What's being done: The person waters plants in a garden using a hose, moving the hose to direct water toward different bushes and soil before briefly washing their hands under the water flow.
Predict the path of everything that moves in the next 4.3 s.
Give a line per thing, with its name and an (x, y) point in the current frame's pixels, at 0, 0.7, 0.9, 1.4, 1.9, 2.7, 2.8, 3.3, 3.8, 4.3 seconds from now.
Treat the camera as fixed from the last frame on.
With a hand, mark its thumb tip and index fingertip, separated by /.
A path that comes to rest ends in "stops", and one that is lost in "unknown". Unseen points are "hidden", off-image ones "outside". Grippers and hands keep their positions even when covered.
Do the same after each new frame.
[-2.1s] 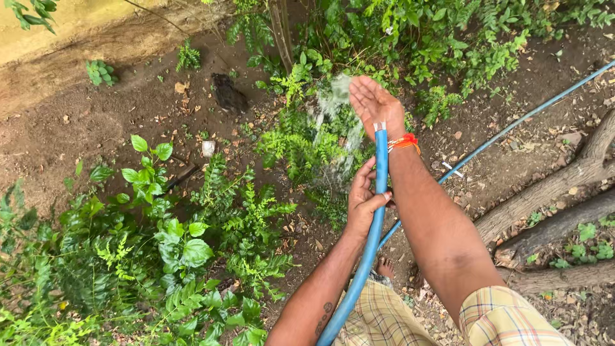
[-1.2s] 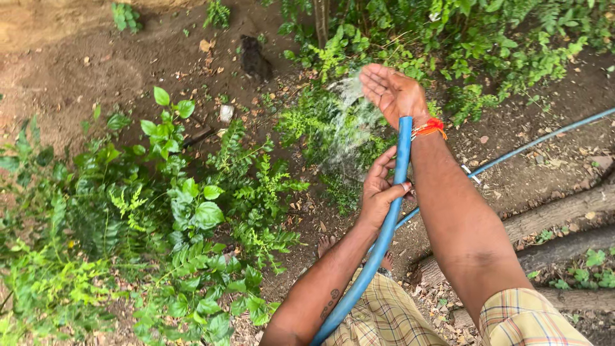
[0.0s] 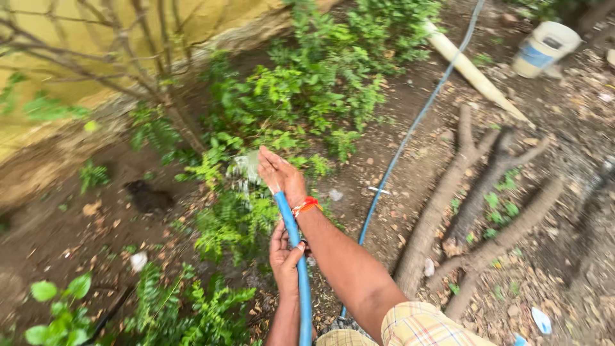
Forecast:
blue garden hose: (303, 269) (340, 291) (343, 294) (338, 297) (332, 296) (316, 288) (317, 287) (309, 278) (308, 287) (308, 297)
left hand: (303, 246)/(284, 222) (347, 250)/(333, 224) (348, 253)/(334, 227) (340, 253)/(326, 228) (332, 255)/(316, 230) (317, 246)/(305, 225) (316, 246)/(304, 226) (306, 241)/(292, 222) (300, 244)/(285, 227) (301, 248)/(285, 230)
right hand: (278, 160)/(268, 152) (328, 171)/(316, 165) (326, 177)/(315, 175) (299, 187)/(290, 192) (298, 172)/(285, 171) (305, 197)/(298, 198) (304, 198)/(297, 198) (289, 194)/(283, 195) (279, 200)/(273, 200) (280, 203)/(274, 204)

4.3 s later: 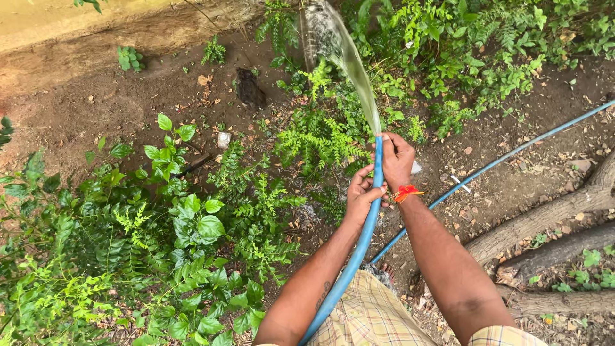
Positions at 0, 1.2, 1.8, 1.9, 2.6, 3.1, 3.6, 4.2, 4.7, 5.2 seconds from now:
right hand: (386, 136)/(378, 135) (381, 138)/(372, 136) (376, 132)/(369, 132) (376, 132)/(368, 131) (375, 130)/(367, 132) (373, 127)/(366, 130) (384, 131)/(376, 134) (389, 132)/(381, 133) (387, 136)/(380, 137) (381, 143)/(374, 143)

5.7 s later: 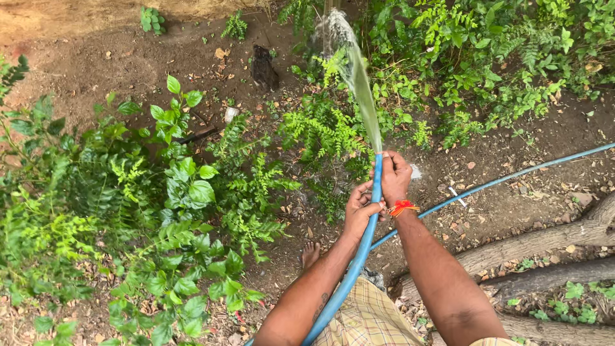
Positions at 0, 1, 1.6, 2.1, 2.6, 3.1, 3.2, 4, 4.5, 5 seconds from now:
blue garden hose: (365, 245) (406, 287) (410, 296) (404, 295) (399, 295) (397, 298) (399, 298) (423, 317) (418, 313) (404, 299)
left hand: (381, 204)/(374, 182) (438, 252)/(434, 224) (445, 261)/(441, 230) (438, 259)/(434, 228) (433, 257)/(429, 227) (432, 258)/(428, 228) (433, 259)/(431, 232) (467, 289)/(470, 259) (463, 285)/(466, 254) (448, 272)/(455, 244)
right hand: (387, 155)/(379, 155) (457, 204)/(447, 200) (463, 213)/(454, 208) (454, 210)/(446, 203) (449, 206)/(439, 202) (450, 209)/(440, 205) (453, 212)/(443, 208) (497, 245)/(488, 239) (492, 241)/(484, 234) (481, 232)/(475, 226)

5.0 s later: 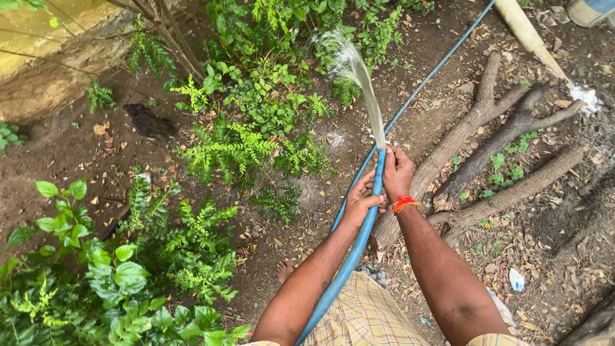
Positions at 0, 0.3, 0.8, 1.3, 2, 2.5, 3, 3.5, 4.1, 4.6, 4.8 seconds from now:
blue garden hose: (362, 241) (354, 239) (349, 242) (346, 242) (348, 238) (354, 238) (354, 239) (353, 238) (350, 236) stops
left hand: (382, 198)/(376, 172) (377, 198)/(374, 171) (376, 202)/(375, 176) (369, 201)/(367, 174) (368, 197)/(364, 169) (372, 199)/(367, 171) (371, 198)/(365, 170) (369, 199)/(363, 170) (366, 194)/(358, 166) stops
right hand: (389, 150)/(382, 148) (389, 150)/(382, 148) (392, 156)/(385, 155) (383, 154)/(377, 152) (377, 147)/(370, 147) (380, 149)/(374, 148) (379, 147)/(372, 147) (375, 147)/(369, 146) (369, 143)/(363, 143) stops

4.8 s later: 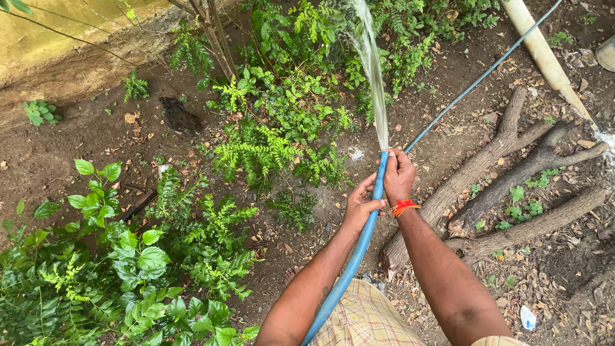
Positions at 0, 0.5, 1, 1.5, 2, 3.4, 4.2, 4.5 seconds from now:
left hand: (383, 202)/(377, 174) (380, 201)/(374, 174) (380, 201)/(373, 173) (382, 203)/(376, 175) (390, 206)/(385, 177) (397, 208)/(394, 179) (397, 208)/(393, 179) (393, 206)/(389, 177)
right hand: (392, 152)/(385, 152) (388, 153)/(381, 152) (388, 152)/(382, 151) (391, 153)/(384, 152) (401, 156)/(393, 155) (414, 161)/(406, 158) (412, 160)/(405, 158) (407, 158)/(400, 156)

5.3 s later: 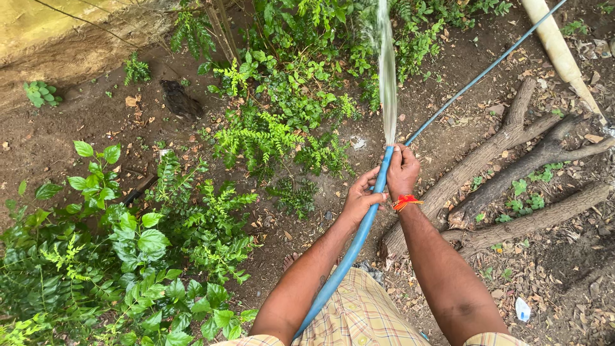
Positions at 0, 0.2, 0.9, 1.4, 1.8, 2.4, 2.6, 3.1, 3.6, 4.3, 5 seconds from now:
blue garden hose: (358, 240) (356, 240) (344, 242) (334, 240) (326, 239) (331, 240) (334, 241) (337, 242) (331, 243) (318, 246) (311, 250)
left hand: (384, 196)/(379, 167) (381, 197)/(375, 168) (364, 198)/(357, 170) (350, 196)/(340, 169) (341, 194)/(331, 167) (347, 194)/(338, 166) (351, 196)/(342, 168) (354, 197)/(345, 168) (345, 197)/(334, 170) (328, 197)/(315, 171) (318, 201)/(304, 175)
right hand: (397, 147)/(390, 145) (393, 147)/(386, 145) (372, 149)/(365, 148) (353, 147)/(348, 145) (341, 145)/(335, 143) (350, 145)/(344, 143) (356, 146)/(350, 145) (359, 147)/(353, 146) (347, 146)/(342, 145) (324, 149)/(318, 148) (311, 153)/(306, 151)

